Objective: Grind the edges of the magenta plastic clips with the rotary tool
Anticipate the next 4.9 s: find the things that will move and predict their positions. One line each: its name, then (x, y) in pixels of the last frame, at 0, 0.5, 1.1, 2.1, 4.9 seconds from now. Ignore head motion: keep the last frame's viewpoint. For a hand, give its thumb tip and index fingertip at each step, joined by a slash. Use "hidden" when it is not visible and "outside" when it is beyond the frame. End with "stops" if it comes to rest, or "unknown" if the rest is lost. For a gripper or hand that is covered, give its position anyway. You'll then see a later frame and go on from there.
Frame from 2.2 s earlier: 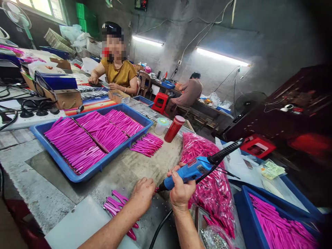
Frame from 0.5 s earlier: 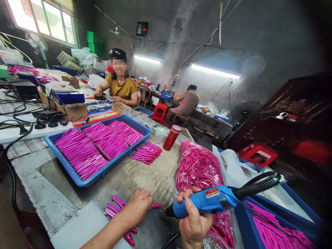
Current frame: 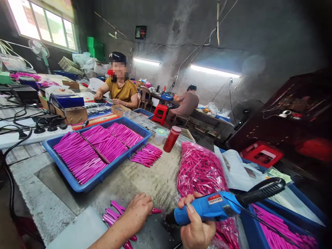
blue rotary tool: (212, 207) (196, 188) (189, 184) (171, 170) hidden
magenta plastic clip: (153, 211) (154, 210) (154, 211) (155, 211) (144, 164)
left hand: (150, 209)/(149, 217) (150, 210)/(150, 216) (150, 209)/(151, 215) (151, 208)/(152, 215) (143, 162)/(143, 163)
right hand: (190, 203)/(197, 197) (177, 187)/(184, 182) (171, 183)/(178, 180) (158, 177)/(164, 174) unknown

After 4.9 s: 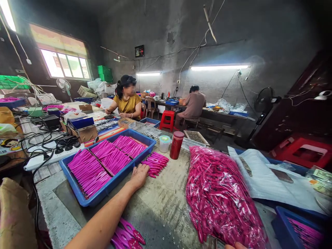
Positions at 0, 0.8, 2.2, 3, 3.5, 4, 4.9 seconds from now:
blue rotary tool: hidden outside outside outside outside outside (185, 162)
left hand: (148, 173)/(149, 173) (150, 215)/(153, 213) (155, 214)/(153, 217) (157, 213)/(156, 217) (154, 210)/(155, 217) (157, 210)/(154, 215) (153, 205)/(155, 211)

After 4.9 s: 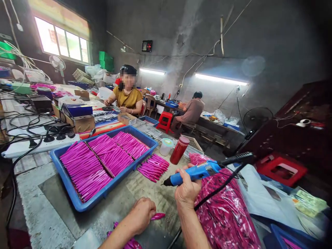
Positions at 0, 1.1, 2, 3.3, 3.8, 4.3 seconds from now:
blue rotary tool: (197, 172) (185, 165) (192, 171) hidden hidden hidden
left hand: (153, 213)/(155, 218) (151, 207)/(156, 209) (152, 194)/(152, 197) (149, 211)/(154, 211) (151, 210)/(154, 214) (155, 210)/(155, 215)
right hand: (182, 168)/(190, 167) (173, 162)/(179, 161) (180, 168)/(185, 165) unknown

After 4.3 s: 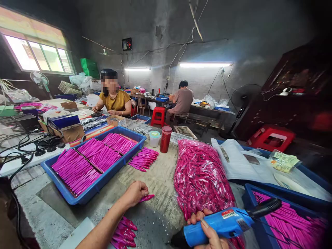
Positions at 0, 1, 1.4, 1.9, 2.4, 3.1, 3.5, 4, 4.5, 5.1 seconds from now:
magenta plastic clip: (146, 198) (147, 199) (147, 199) (147, 199) (147, 199) (149, 201) (148, 201) (147, 201) (146, 202) (152, 206)
left hand: (145, 194)/(146, 199) (147, 197)/(147, 202) (146, 194)/(146, 201) (147, 194)/(146, 201) (147, 195)/(147, 201) (151, 198)/(151, 203) (153, 201)/(149, 206) (149, 202)/(150, 204) (146, 203)/(146, 205) (151, 206)/(150, 212)

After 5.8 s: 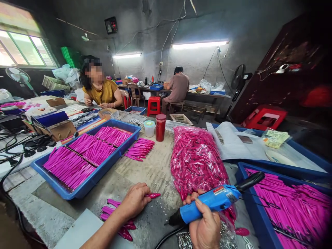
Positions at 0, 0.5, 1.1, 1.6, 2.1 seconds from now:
blue rotary tool: (213, 201) (213, 201) (213, 201) (213, 200) (181, 175)
right hand: (197, 198)/(200, 194) (198, 198)/(201, 190) (198, 198)/(201, 192) (193, 197)/(198, 191) (163, 176)/(172, 171)

